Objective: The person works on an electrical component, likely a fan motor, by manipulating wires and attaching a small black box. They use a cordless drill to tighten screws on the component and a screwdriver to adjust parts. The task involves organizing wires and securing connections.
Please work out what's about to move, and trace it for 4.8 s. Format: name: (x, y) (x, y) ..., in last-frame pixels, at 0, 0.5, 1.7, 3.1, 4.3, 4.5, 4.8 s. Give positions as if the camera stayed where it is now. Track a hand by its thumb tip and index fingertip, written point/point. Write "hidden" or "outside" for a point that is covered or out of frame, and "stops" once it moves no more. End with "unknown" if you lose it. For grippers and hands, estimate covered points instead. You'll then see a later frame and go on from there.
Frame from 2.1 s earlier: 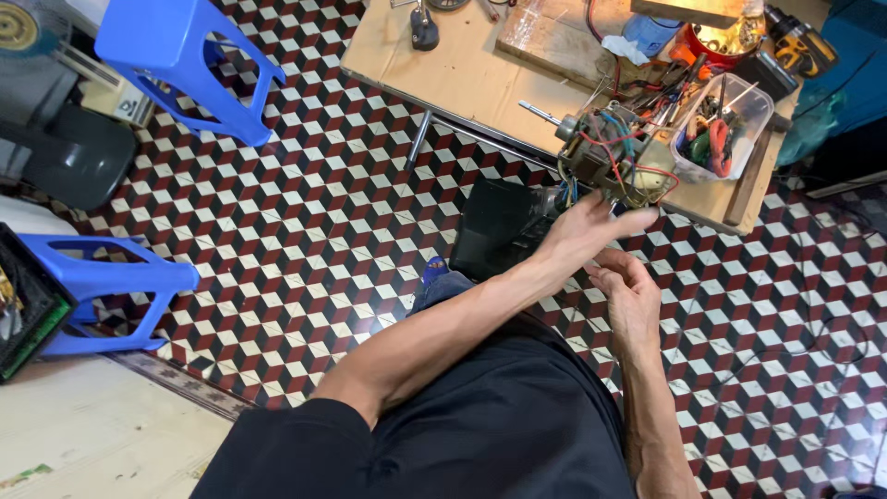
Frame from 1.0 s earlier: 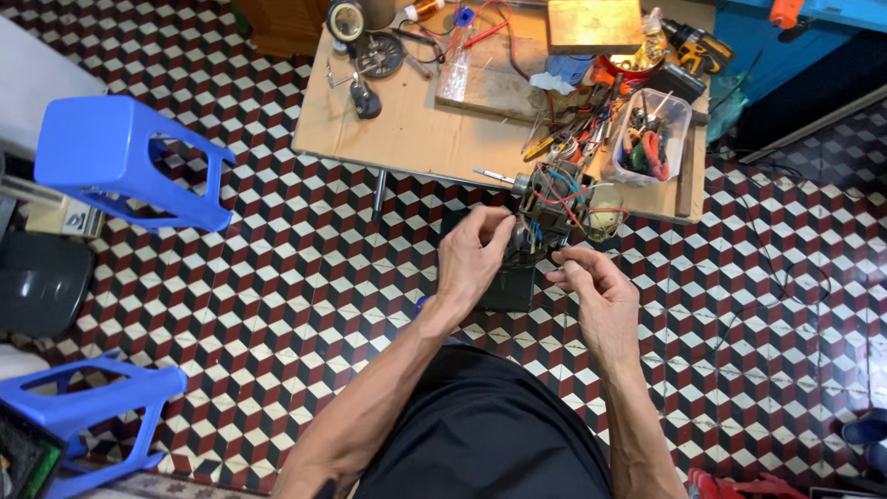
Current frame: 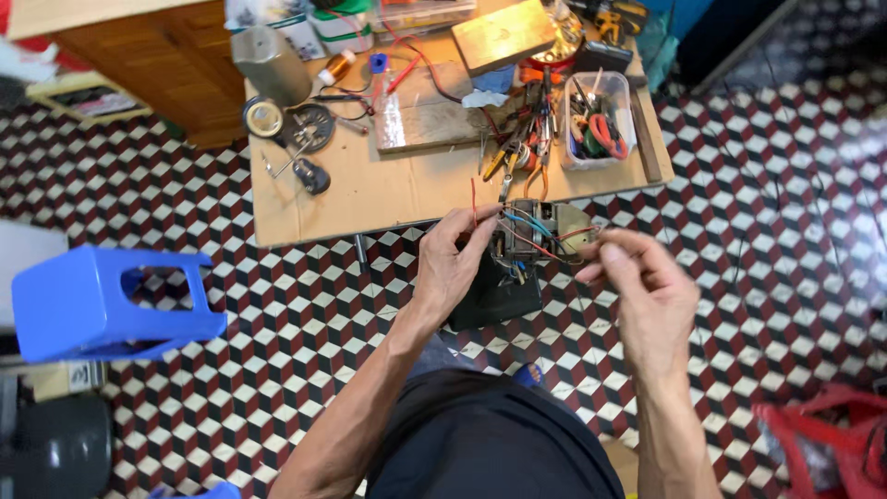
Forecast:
red and white motor lead wires: (547, 249) (536, 261) (539, 291) (534, 312) (505, 328) (496, 326) (517, 325)
left hand: (491, 224)/(495, 204) (494, 246)/(509, 224) (515, 304)/(532, 287) (502, 254)/(510, 238) (520, 292)/(535, 277) (544, 292)/(561, 276) (540, 290)/(553, 282)
right hand: (611, 250)/(598, 238) (611, 290)/(606, 284) (556, 310)/(555, 299) (572, 329)/(574, 318) (547, 338)/(531, 330) (545, 340)/(517, 330) (602, 319)/(578, 312)

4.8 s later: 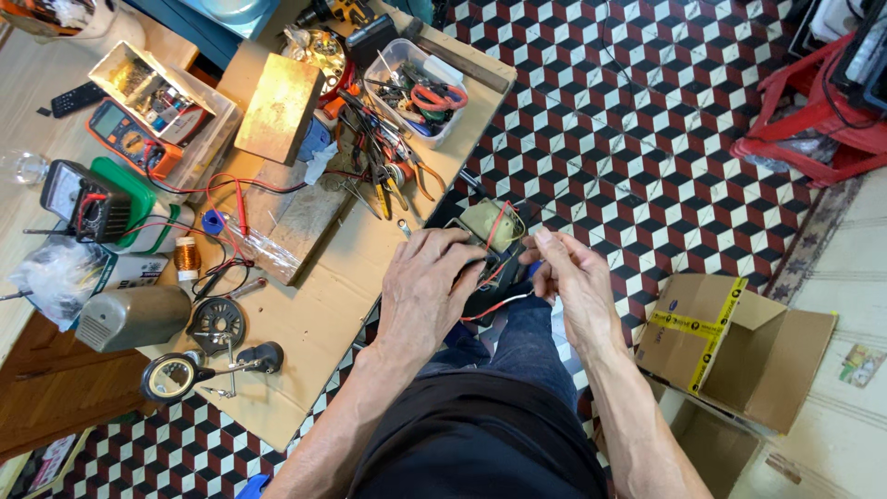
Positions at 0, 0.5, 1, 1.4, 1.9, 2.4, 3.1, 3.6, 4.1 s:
red and white motor lead wires: (492, 308) (495, 308) (502, 266) (513, 252) (525, 240) (521, 254) (501, 231) (490, 233) (486, 234)
left hand: (478, 270)/(480, 255) (478, 272)/(474, 257) (475, 279)/(473, 260) (474, 286)/(471, 271) (427, 297)/(421, 271) (461, 309)/(457, 293) (468, 273)/(471, 248) (472, 275)/(468, 253) (470, 276)/(466, 256)
right hand: (544, 236)/(526, 246) (549, 221)/(543, 226) (536, 231)/(531, 237) (550, 201)/(546, 213) (569, 197)/(562, 199) (565, 233)/(564, 234) (557, 222)/(544, 220) (530, 207)/(513, 215) (519, 212)/(502, 219)

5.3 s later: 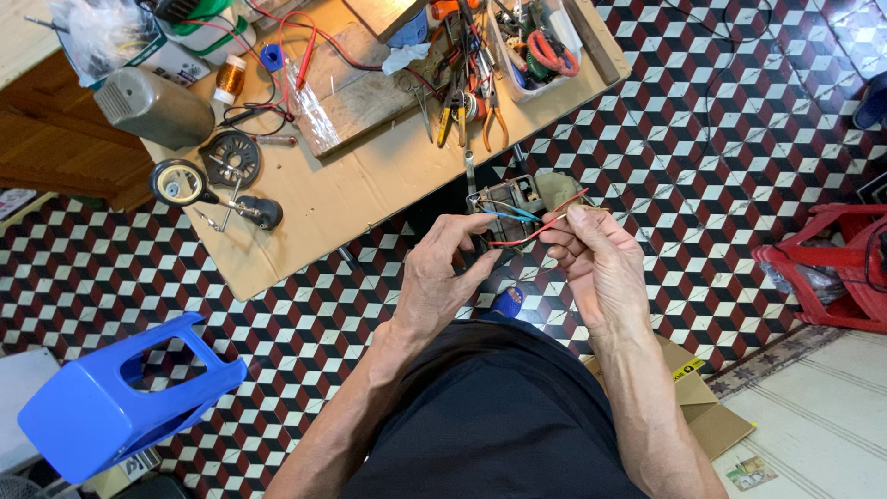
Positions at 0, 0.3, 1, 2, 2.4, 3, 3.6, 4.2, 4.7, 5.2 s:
red and white motor lead wires: (538, 231) (538, 233) (540, 229) (577, 221) (568, 216) (571, 223) (551, 223) stops
left hand: (496, 255)/(491, 215) (516, 252)/(513, 235) (513, 248)/(510, 236) (553, 238)/(559, 216) (536, 234)/(541, 220) (539, 241)/(535, 228) (437, 199)/(440, 182) (471, 287)/(479, 279) unknown
right hand: (581, 211)/(570, 214) (587, 209)/(576, 211) (580, 211)/(568, 219) (583, 226)/(561, 210) (579, 223)/(565, 213) (594, 220)/(581, 218) (699, 225)/(669, 220) (791, 185)/(772, 167) (858, 339)/(860, 304) (858, 322)/(873, 285)

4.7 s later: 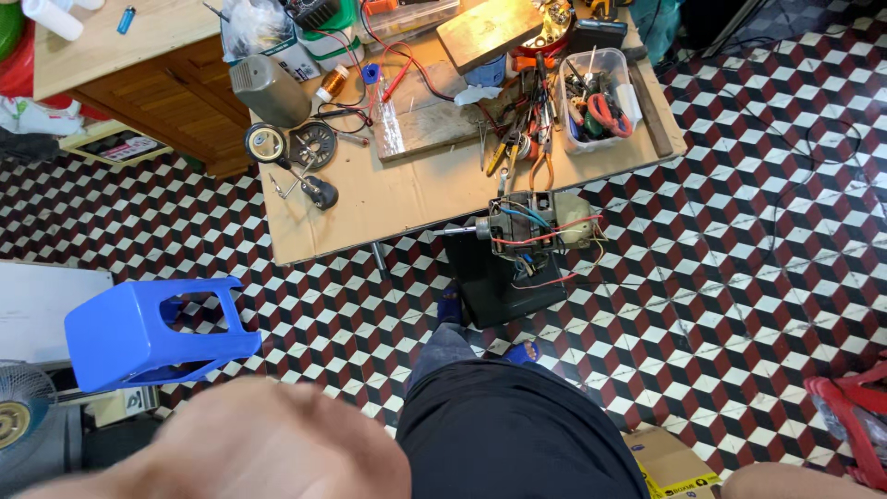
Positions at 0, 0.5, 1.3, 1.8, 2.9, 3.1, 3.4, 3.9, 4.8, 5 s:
left hand: outside outside (268, 168)/(310, 70) outside outside outside outside outside outside unknown
right hand: (855, 417)/(860, 379) (879, 426)/outside (839, 473)/(881, 448) unknown

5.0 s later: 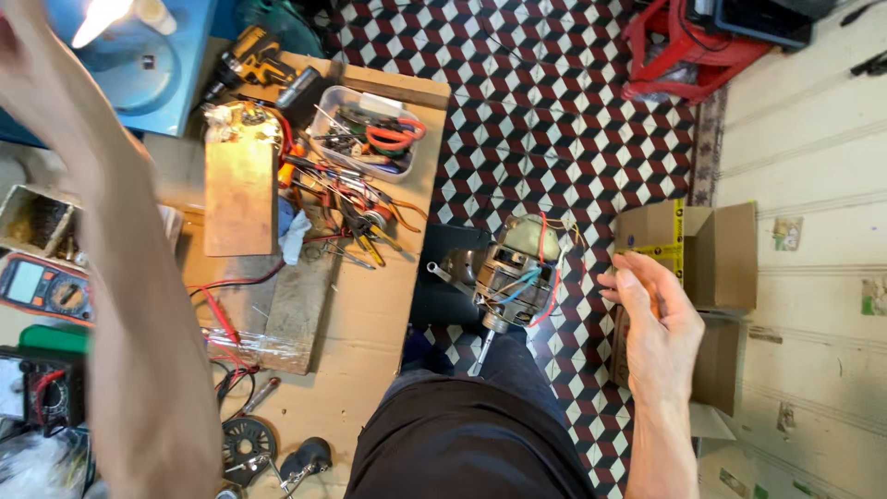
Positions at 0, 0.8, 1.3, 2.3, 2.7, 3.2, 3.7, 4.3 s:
fan motor on black stand: (517, 272) (513, 265) (506, 269) (532, 296) stops
red and white motor lead wires: (557, 277) (557, 277) (557, 277) (557, 277) (556, 375) (589, 367) (631, 394) (652, 403)
small black box capacitor: hidden hidden hidden (555, 296) (550, 288) (543, 280) (584, 279) (582, 307)
blue desk lamp: (112, 5) (143, 55) (168, 96) stops
right hand: (628, 275)/(626, 253) (547, 287)/(541, 265) (541, 258)/(540, 224) (570, 309)/(563, 284) (549, 294)/(539, 282) (544, 285)/(536, 272) (598, 282)/(586, 266) (597, 309)/(586, 286)

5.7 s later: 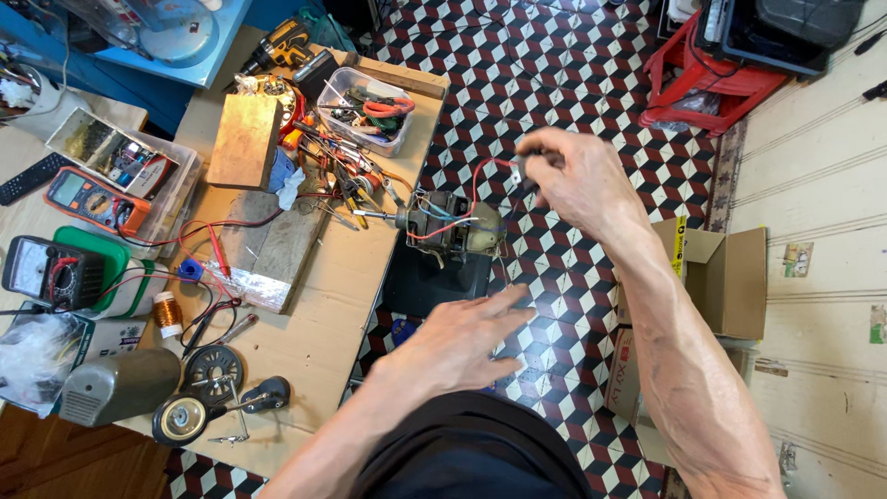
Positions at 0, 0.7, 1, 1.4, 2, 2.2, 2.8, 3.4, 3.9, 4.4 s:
small black box capacitor: (527, 169) (541, 211) (546, 188) (496, 209) (568, 180) (574, 164) (523, 192) (572, 191) (558, 202) (573, 214)
left hand: (519, 365)/(530, 314) (456, 227)/(461, 189) (428, 252)/(441, 223) (454, 303)/(433, 265) (489, 233)/(484, 143) (495, 215)/(496, 183) (477, 187)/(482, 203) (503, 202)/(518, 176) (510, 205)/(509, 207) (520, 202)/(542, 162)
right hand: (533, 160)/(521, 147) (550, 207)/(534, 195) (546, 179)/(537, 188) (485, 195)/(494, 210) (579, 175)/(573, 173) (590, 162)/(584, 163) (539, 200)/(525, 173) (593, 205)/(578, 189) (578, 194)/(566, 177) (586, 203)/(572, 231)

